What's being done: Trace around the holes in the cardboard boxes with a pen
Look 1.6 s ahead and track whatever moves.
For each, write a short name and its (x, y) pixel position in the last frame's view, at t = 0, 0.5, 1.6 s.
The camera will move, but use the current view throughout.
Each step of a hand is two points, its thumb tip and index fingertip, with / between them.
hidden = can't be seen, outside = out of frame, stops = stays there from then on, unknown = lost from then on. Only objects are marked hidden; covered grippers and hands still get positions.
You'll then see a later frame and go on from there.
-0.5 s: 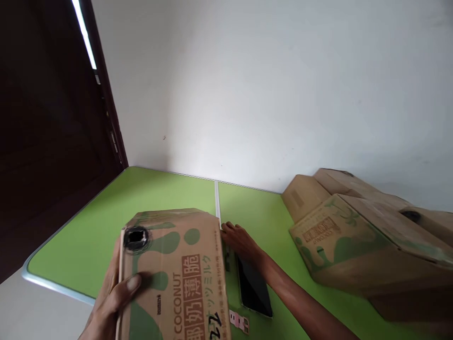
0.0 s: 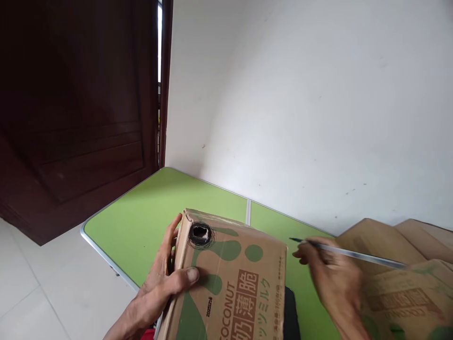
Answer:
coconut-print cardboard box with a hole: (228, 283) (246, 304) (247, 310)
pen with dark grip: (347, 253) (279, 324) (320, 334)
left hand: (195, 263)/(176, 216) (222, 296)/(194, 224) (225, 299)/(191, 227)
right hand: (303, 238)/(303, 242) (257, 303)/(255, 294) (291, 302)/(286, 298)

